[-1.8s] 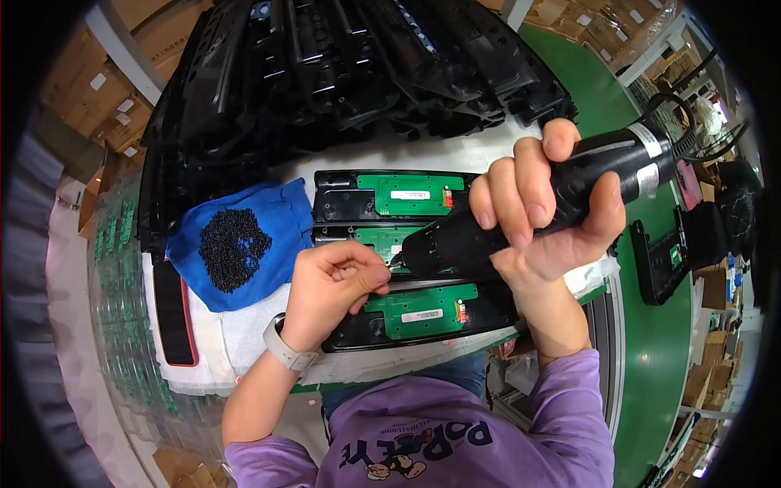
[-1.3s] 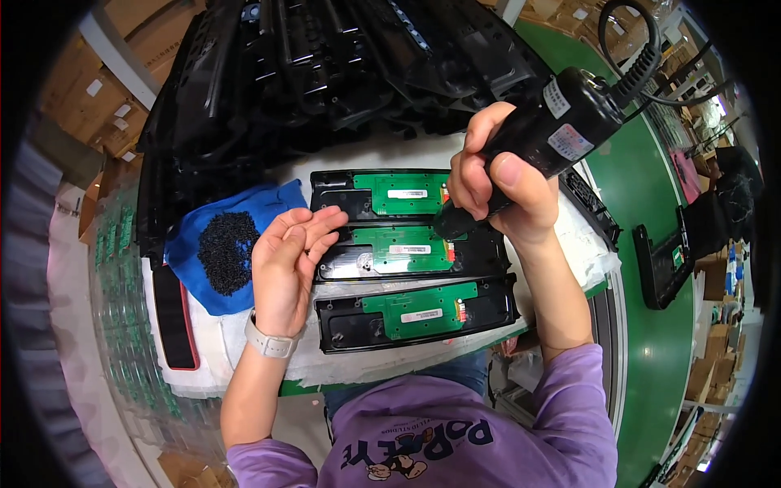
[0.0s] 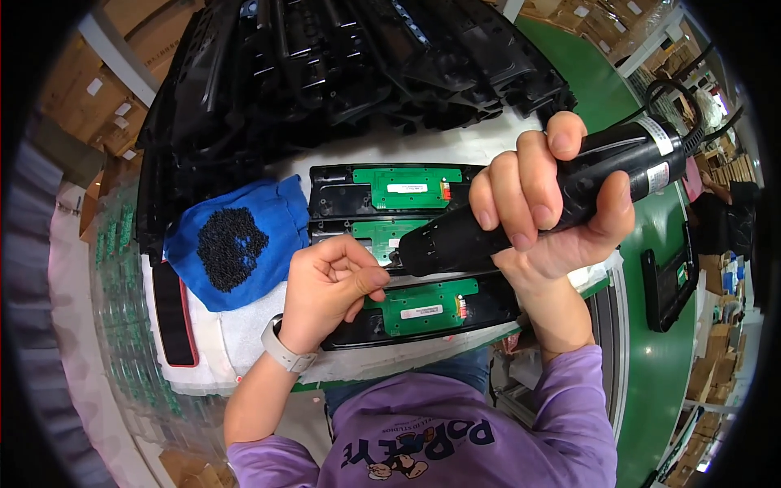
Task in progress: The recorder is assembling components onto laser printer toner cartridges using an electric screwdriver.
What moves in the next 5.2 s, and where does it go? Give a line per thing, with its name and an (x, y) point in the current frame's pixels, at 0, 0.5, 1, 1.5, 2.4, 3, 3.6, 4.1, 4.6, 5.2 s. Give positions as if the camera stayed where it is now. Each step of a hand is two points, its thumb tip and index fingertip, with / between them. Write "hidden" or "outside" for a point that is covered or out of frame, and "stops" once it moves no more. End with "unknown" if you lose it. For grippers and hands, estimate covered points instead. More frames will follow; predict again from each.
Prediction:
black electric screwdriver: (549, 199) (539, 179) (512, 169) (513, 188) (556, 201) (553, 209) (555, 212) (552, 209) (521, 187) (550, 167)
left hand: (383, 269)/(377, 272) (365, 254)/(370, 255) (307, 225)/(302, 211) (321, 221)/(341, 226) (369, 262)/(372, 260) (376, 274)/(378, 270) (375, 274)/(382, 276) (376, 277)/(381, 277) (381, 279)/(377, 279) (346, 246)/(341, 244)
right hand: (641, 183)/(570, 139) (599, 146)/(522, 122) (432, 217)/(440, 184) (422, 239)/(433, 198) (649, 205)/(584, 153) (642, 214)/(572, 160) (645, 221)/(579, 166) (639, 210)/(572, 160) (567, 127)/(528, 123) (514, 185)/(489, 151)

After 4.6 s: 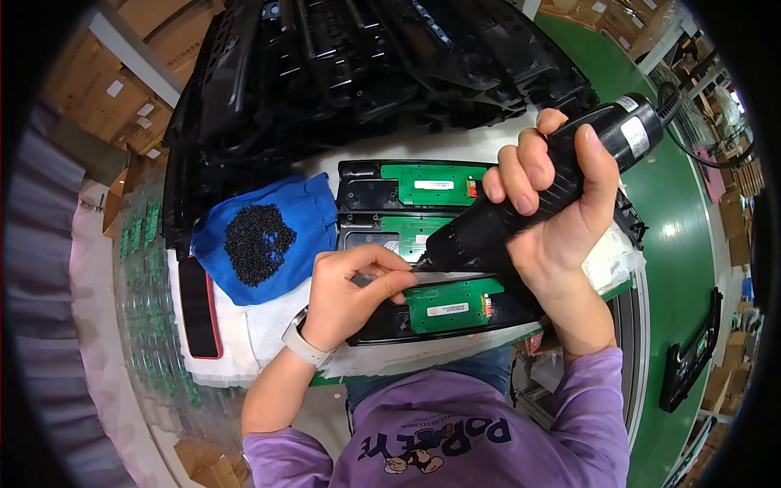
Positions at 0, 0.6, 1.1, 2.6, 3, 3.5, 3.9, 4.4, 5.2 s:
black electric screwdriver: (547, 185) (574, 165) (562, 175) (604, 147) (586, 143) (572, 153) (600, 187) (587, 219) (576, 198)
left hand: (408, 275)/(404, 276) (375, 242)/(370, 240) (377, 242)/(380, 234) (317, 243)/(294, 203) (241, 228)/(234, 228) (319, 213)/(329, 218) (376, 232)/(386, 241) (396, 257)/(408, 260) (397, 252)/(408, 252)
right hand: (590, 125)/(552, 122) (539, 182)/(515, 150) (486, 217)/(498, 188) (596, 142)/(563, 125) (553, 137)/(541, 130) (514, 169)/(522, 154) (650, 181)/(606, 139) (668, 234)/(618, 170) (591, 215)/(528, 174)

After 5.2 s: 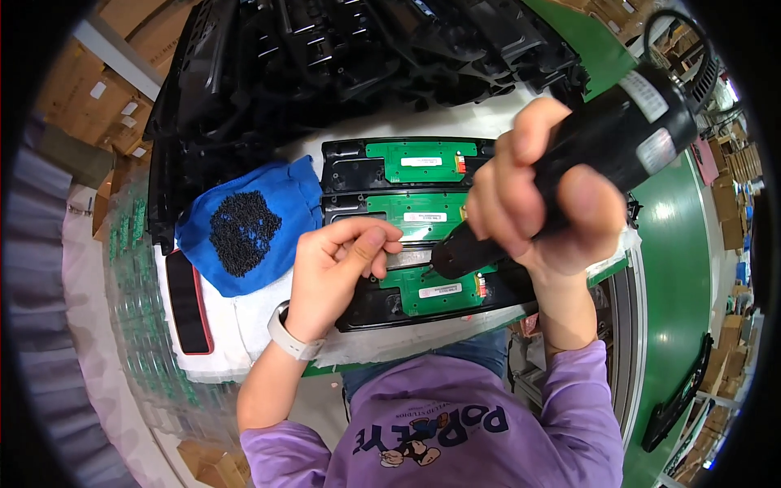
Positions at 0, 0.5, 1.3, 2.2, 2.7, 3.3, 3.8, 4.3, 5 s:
black electric screwdriver: (574, 165) (514, 200) (573, 175) (561, 180) (572, 174) (550, 196) (584, 189) (576, 199) (554, 240)
left hand: (384, 233)/(396, 233) (395, 240)/(400, 227) (394, 247)/(397, 250) (409, 281)/(416, 269) (336, 209)/(354, 202) (377, 230)/(386, 230) (399, 252)/(403, 249) (401, 256)/(402, 252) (368, 226)/(384, 222)
right hand: (591, 181)/(520, 141) (408, 262)/(432, 238) (664, 170)/(604, 119) (607, 162)/(546, 126) (509, 236)/(493, 185) (477, 255)/(483, 216) (663, 188)/(608, 135) (654, 205)/(595, 152) (490, 334)/(468, 239)

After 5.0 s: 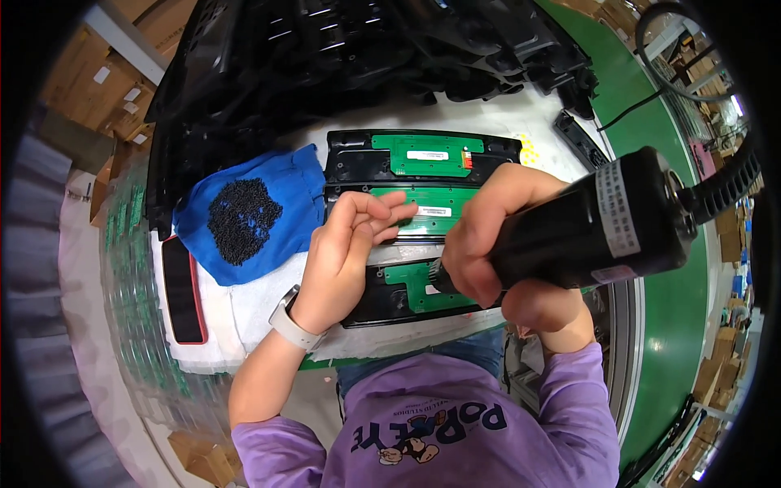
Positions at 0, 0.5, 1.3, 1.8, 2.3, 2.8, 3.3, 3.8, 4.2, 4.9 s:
black electric screwdriver: (564, 235) (525, 258) (563, 236) (645, 228) (623, 223) (577, 198) (603, 141) (419, 103) (374, 103) (348, 120)
black housing with green circuit board: (430, 212) (430, 212) (430, 212) (430, 212) (430, 212) (430, 212) (426, 216) (424, 226) stops
left hand: (369, 218)/(385, 214) (384, 219)/(403, 221) (381, 224)/(426, 223) (389, 251)/(392, 256) (398, 273)/(390, 269) (408, 283)/(405, 276) (374, 234)/(363, 186) (388, 247)/(372, 204) (387, 250)/(373, 208) (385, 253)/(369, 206)
right hand: (498, 328)/(476, 232) (447, 326)/(459, 254) (665, 272)/(587, 179) (665, 265)/(604, 194) (678, 255)/(617, 192) (645, 184)/(583, 149) (636, 114)/(563, 87) (347, 141)/(352, 116) (303, 159)/(317, 131) (288, 189)/(308, 162)

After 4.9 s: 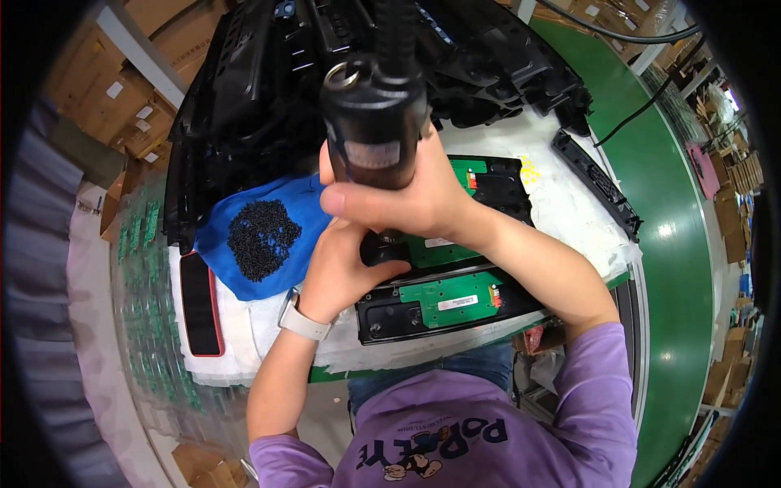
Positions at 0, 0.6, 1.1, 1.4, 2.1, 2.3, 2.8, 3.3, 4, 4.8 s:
black electric screwdriver: (376, 146) (551, 92) (600, 67) (590, 57) (573, 89) (564, 87) (607, 94) (602, 123) (552, 99) (470, 96)
black housing with green circuit board: (470, 183) (470, 183) (458, 173) (447, 191) (441, 200) stops
left hand: (401, 269)/(386, 226) (405, 265)/(393, 221) (416, 206)/(423, 177) (414, 216)/(419, 199) (250, 222)/(244, 222) (276, 207)/(280, 204) (383, 183)/(391, 204) (408, 202)/(423, 214) (394, 195)/(401, 204) (391, 203)/(391, 202)
right hand: (324, 204)/(340, 181) (459, 163)/(453, 109) (583, 56)/(530, 58) (558, 73)/(514, 65) (531, 134)/(509, 93) (517, 132)/(499, 98) (614, 90)/(543, 60) (669, 135)/(580, 76) (555, 55)/(515, 64) (414, 109)/(424, 109)

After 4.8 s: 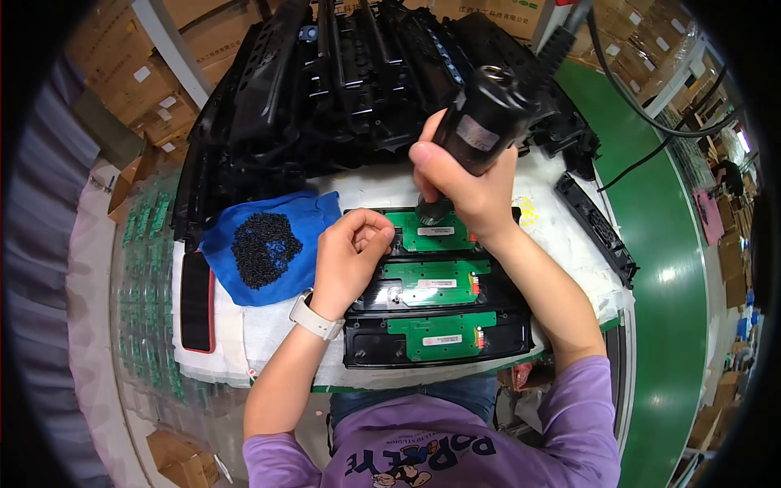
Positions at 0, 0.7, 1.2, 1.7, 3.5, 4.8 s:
black electric screwdriver: (470, 140) (535, 144) (525, 146) (513, 138) (488, 123) (556, 149)
left hand: (389, 232)/(389, 231) (388, 226)/(395, 230) (403, 245)/(406, 241) (371, 218)/(389, 216) (390, 236)/(399, 238) (407, 253)/(410, 242)
right hand: (415, 149)/(425, 149) (535, 113)/(505, 98) (544, 98)/(506, 98) (464, 144)/(473, 145) (443, 131)/(457, 139) (579, 108)/(524, 97)

